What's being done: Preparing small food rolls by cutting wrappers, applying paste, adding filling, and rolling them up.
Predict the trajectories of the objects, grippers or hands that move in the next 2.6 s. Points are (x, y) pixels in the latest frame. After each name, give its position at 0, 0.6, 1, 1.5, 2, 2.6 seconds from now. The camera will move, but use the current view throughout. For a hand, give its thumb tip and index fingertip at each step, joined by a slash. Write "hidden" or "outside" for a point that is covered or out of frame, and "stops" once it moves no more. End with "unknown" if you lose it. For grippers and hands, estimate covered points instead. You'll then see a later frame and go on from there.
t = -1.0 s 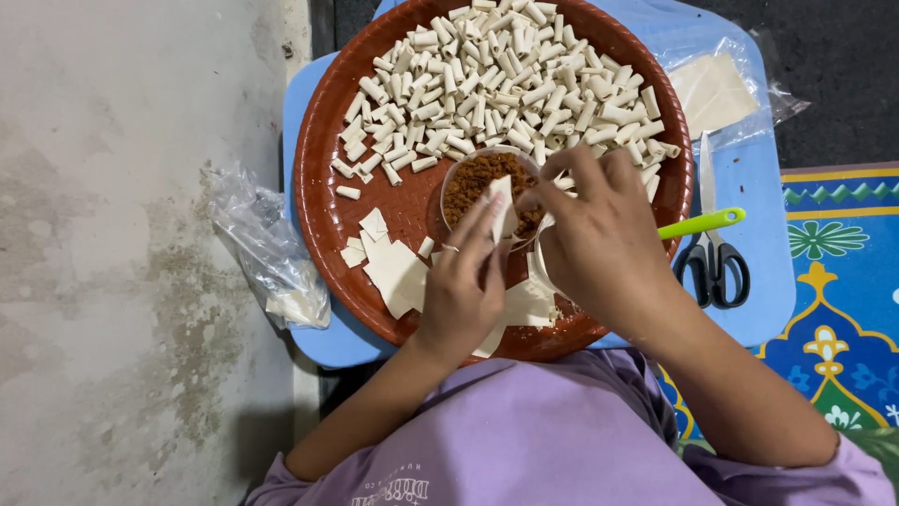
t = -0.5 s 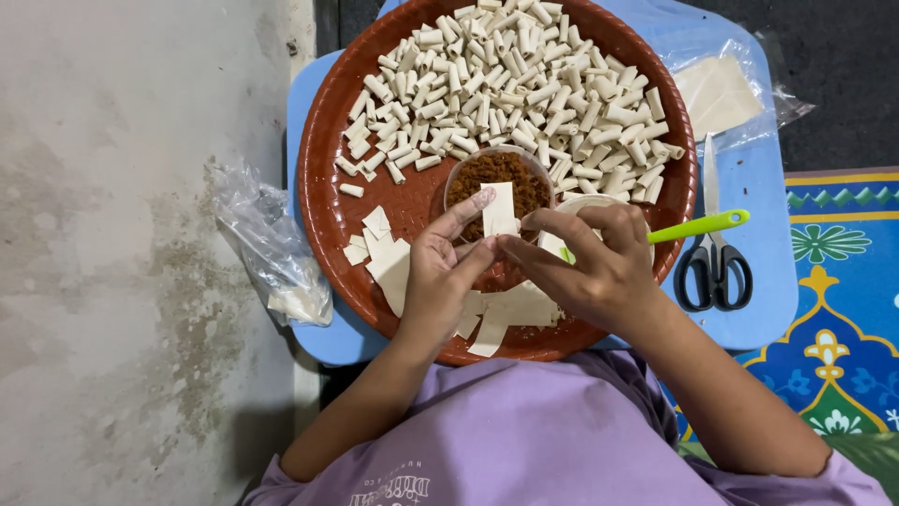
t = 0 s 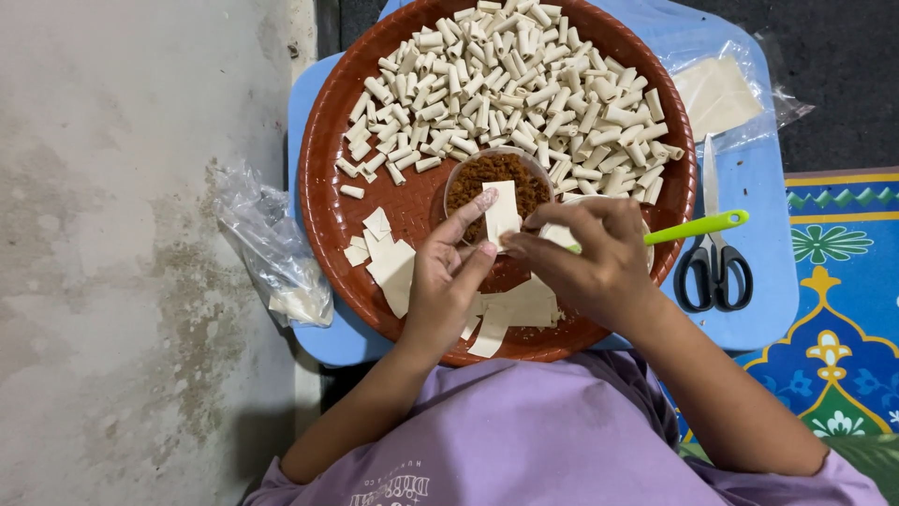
small cream wrapper piece: (501, 212) (510, 218) (512, 219) (503, 215) (511, 219) (517, 225)
left hand: (492, 255)/(482, 199) (507, 257)/(502, 209) (505, 253)/(505, 211) (490, 243)/(488, 207) (496, 248)/(497, 211) (509, 257)/(510, 217)
right hand: (518, 236)/(516, 239) (525, 251)/(529, 247) (519, 254)/(531, 245) (517, 248)/(512, 240) (528, 238)/(525, 207) (527, 255)/(562, 169)

